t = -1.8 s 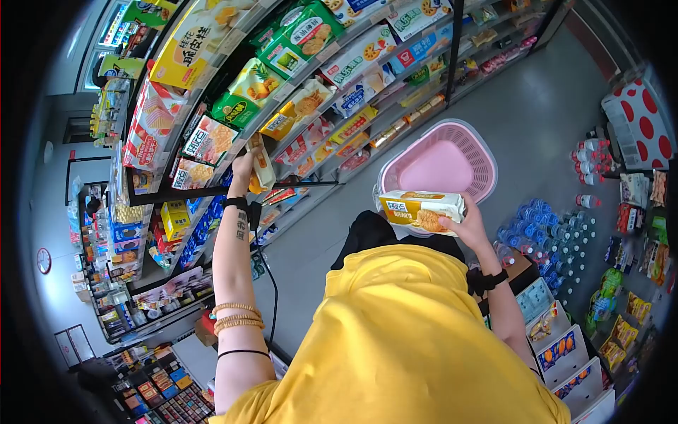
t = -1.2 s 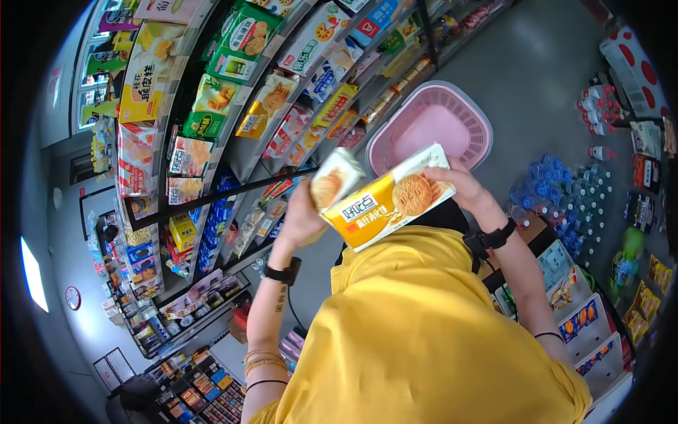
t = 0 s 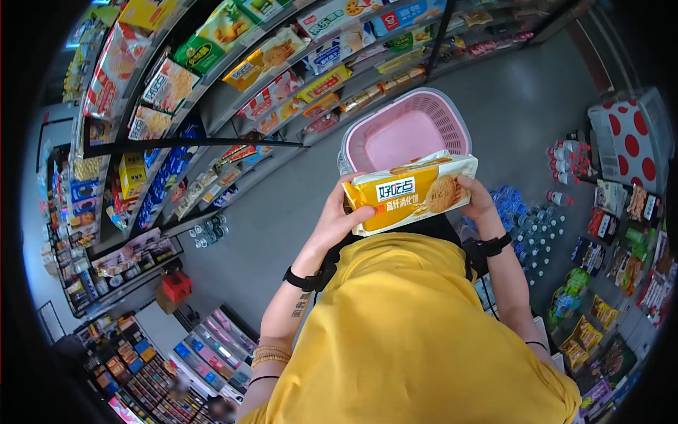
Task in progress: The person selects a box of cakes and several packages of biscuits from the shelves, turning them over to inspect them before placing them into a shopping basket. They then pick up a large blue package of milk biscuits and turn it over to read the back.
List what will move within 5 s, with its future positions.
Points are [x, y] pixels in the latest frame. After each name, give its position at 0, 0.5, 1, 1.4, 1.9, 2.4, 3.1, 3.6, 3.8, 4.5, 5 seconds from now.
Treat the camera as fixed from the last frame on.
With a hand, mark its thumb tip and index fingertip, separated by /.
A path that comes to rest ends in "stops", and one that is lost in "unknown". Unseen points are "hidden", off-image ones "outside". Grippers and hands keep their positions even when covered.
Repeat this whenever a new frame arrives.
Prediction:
yellow and white digestive biscuit pack: [410, 197] [382, 194] [394, 156] [388, 166] [389, 168] [406, 175] [432, 135] [436, 148] [433, 155] [388, 137] [401, 137]
yellow and white digestive biscuit pack: [408, 166] [381, 170] hidden hidden hidden [410, 155] [450, 117] [450, 129] [446, 137] hidden hidden
yellow and white digestive biscuit pack: [265, 59] [265, 59] [265, 59] [265, 59] [267, 61] [257, 105] [368, 140] [393, 128] [394, 128] [383, 127] [383, 127]
left hand: [370, 206]/[364, 174] [348, 205]/[348, 185] [285, 144]/[271, 131] [243, 87]/[222, 84] [248, 82]/[240, 75] [251, 142]/[234, 128] [364, 150]/[352, 151] [388, 133]/[381, 133] [387, 133]/[382, 132] [363, 144]/[364, 147] [360, 165]/[353, 159]
right hand: [458, 177]/[444, 163] [425, 176]/[415, 152] [415, 153]/[423, 132] [405, 166]/[418, 143] [405, 174]/[423, 151] [423, 180]/[434, 151] [455, 153]/[463, 121] [460, 164]/[470, 136] [456, 170]/[466, 142] [400, 130]/[400, 107] [415, 121]/[420, 115]

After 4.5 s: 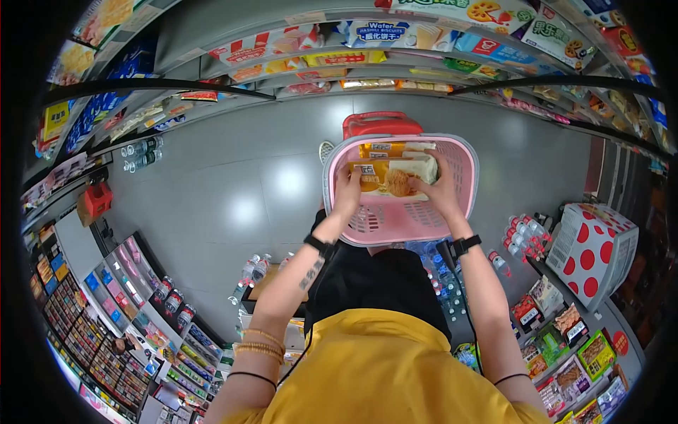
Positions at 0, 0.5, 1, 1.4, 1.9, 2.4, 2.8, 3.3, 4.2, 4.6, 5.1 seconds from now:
yellow and white digestive biscuit pack: [393, 178] [400, 167] [399, 169] [402, 165] stops
white and red strawberry biscuit pack: [461, 10] [461, 10] [461, 10] [457, 2] [443, 38] [431, 206] [401, 239] [404, 245] [431, 271] [417, 249] [416, 215]
white and red strawberry biscuit pack: hidden hidden hidden hidden outside outside outside outside [364, 159] [361, 238] [410, 194]
left hand: [357, 168]/[354, 165] [346, 206]/[340, 194] [402, 37]/outside [423, 4]/outside [394, 62]/[424, 42] [407, 170]/[410, 123] outside outside [300, 185]/[289, 150] [373, 239]/[372, 220] [366, 200]/[377, 200]
right hand: [413, 182]/[428, 152] [425, 161]/[432, 152] [420, 169]/[414, 171] [404, 195]/[404, 190] [422, 191]/[429, 170] [455, 230]/[463, 197] [443, 244]/[444, 220] [449, 255]/[449, 230] [485, 267]/[471, 244] [461, 245]/[456, 226] [444, 209]/[443, 200]

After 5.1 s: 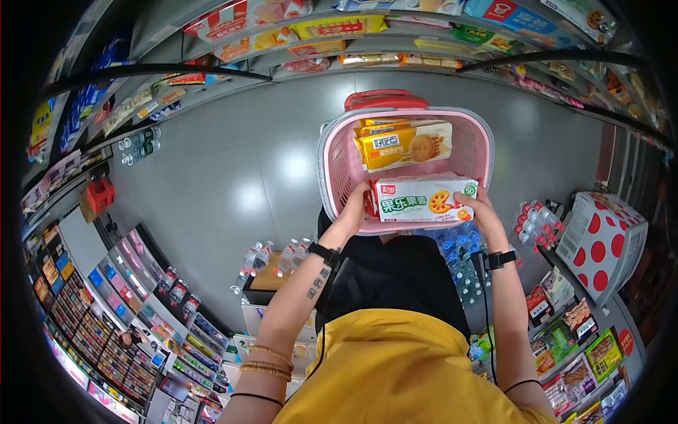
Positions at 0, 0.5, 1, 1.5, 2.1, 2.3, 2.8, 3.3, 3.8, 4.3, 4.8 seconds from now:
white and red strawberry biscuit pack: [424, 200] [419, 190] [405, 185] [407, 174] stops
white and purple blueberry biscuit pack: [581, 8] [581, 8] [581, 8] [581, 8] [581, 8] [588, 13] [587, 14] [509, 187] [470, 241] [467, 256] [476, 257]
white and purple blueberry biscuit pack: hidden hidden hidden hidden hidden hidden hidden outside outside outside [588, 42]
left hand: [367, 184]/[380, 183] [363, 162]/[378, 163] [370, 162]/[374, 169] [415, 190]/[408, 180] [572, 9]/outside [580, 13]/outside [584, 8]/outside [495, 205]/[491, 166] outside outside [575, 26]/[556, 14]
right hand: [457, 194]/[455, 183] [446, 189]/[448, 175] [427, 181]/[441, 161] [462, 180]/[478, 158] [474, 184]/[499, 172] [476, 184]/[499, 173] [488, 183]/[515, 176] [503, 195]/[498, 175] [480, 253]/[477, 235] [478, 273]/[475, 250] [497, 274]/[491, 248]

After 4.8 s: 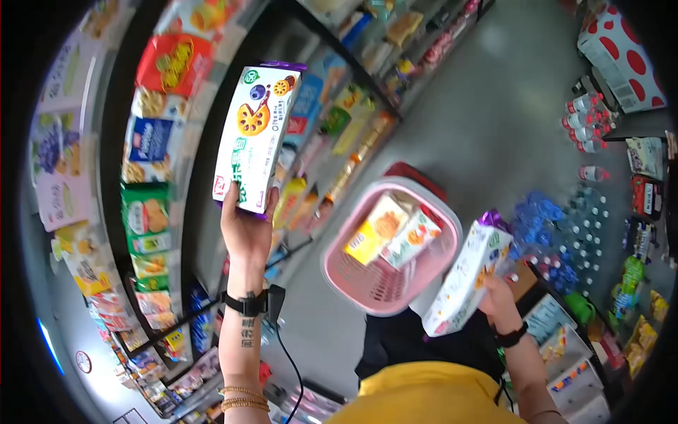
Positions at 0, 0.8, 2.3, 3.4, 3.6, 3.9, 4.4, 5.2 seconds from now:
white and purple blueberry biscuit pack: [467, 276] [443, 271] [405, 263] [409, 251] stops
white and purple blueberry biscuit pack: [257, 138] [404, 248] hidden [384, 267] stops
left hand: [233, 185]/[242, 169] [387, 269]/[390, 260] [330, 341]/[336, 335] [354, 371]/[357, 371] [353, 373]/[355, 372] [340, 364]/[343, 362] [291, 332]/[285, 324] [233, 269]/[231, 262]
right hand: [484, 280]/[470, 259] [439, 270]/[433, 258] [419, 291]/[413, 288] unknown

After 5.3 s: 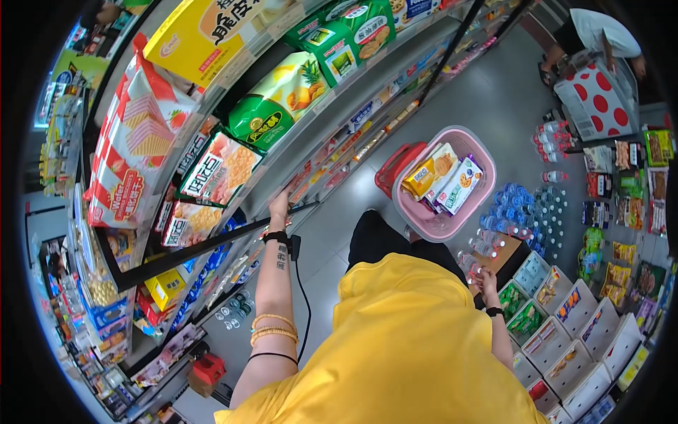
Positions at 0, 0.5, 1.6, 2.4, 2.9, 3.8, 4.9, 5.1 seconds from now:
red and white striped wafer packs: [305, 173] [311, 165] [321, 172] [378, 211] [411, 227] [443, 190] [439, 169] [439, 169]
left hand: [294, 182]/[289, 180] [298, 188]/[288, 184] [309, 203]/[295, 187] [346, 246]/[332, 211] [379, 227]/[372, 219] [427, 196]/[427, 194] [413, 193]/[403, 188] [383, 159]/[366, 153]
right hand: [482, 269]/[481, 268] [477, 268]/[479, 264] [471, 255]/[469, 253] [432, 224]/[432, 171] [440, 224]/[437, 202] [503, 237]/[494, 233] [510, 226]/[508, 224] [503, 232]/[502, 229]

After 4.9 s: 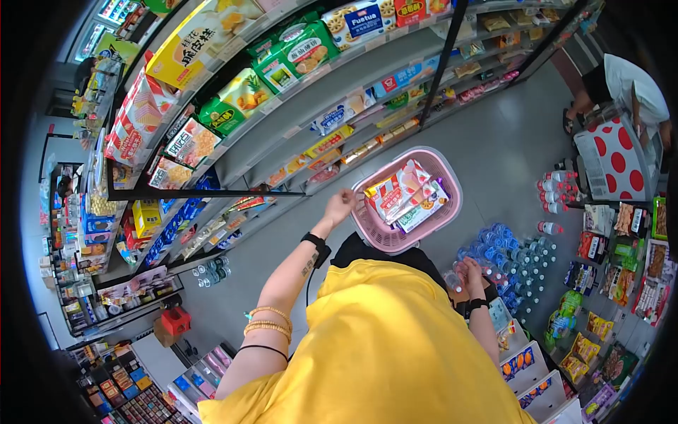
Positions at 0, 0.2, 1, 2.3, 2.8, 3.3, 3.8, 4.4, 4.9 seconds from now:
red and white striped wafer packs: [400, 190] [400, 190] [400, 190] [400, 190] [400, 190] [396, 190] [389, 191] [374, 191] [365, 188]
blue and white wafer packs: [342, 112] [342, 112] [341, 117] [397, 201] [420, 213] [423, 217] [419, 216] [408, 216] [399, 212]
pink plastic shopping basket: [407, 200] [407, 200] [407, 200] [407, 200] [407, 200] [402, 202] [398, 204] [381, 202] [374, 199]
left hand: [356, 199]/[352, 193] [329, 161]/[318, 153] [326, 119]/[323, 116] [379, 203]/[384, 201] [404, 224]/[398, 220] [290, 228]/[296, 228] [285, 307]/[289, 310] [241, 250]/[244, 253] [249, 259]/[253, 262]
right hand: [464, 261]/[464, 258] [453, 264]/[455, 262] [419, 326]/[421, 323] [420, 308]/[422, 305] [415, 300]/[418, 296] [409, 231]/[425, 225] [401, 222]/[408, 225] [358, 217]/[365, 209] [342, 212]/[345, 209]

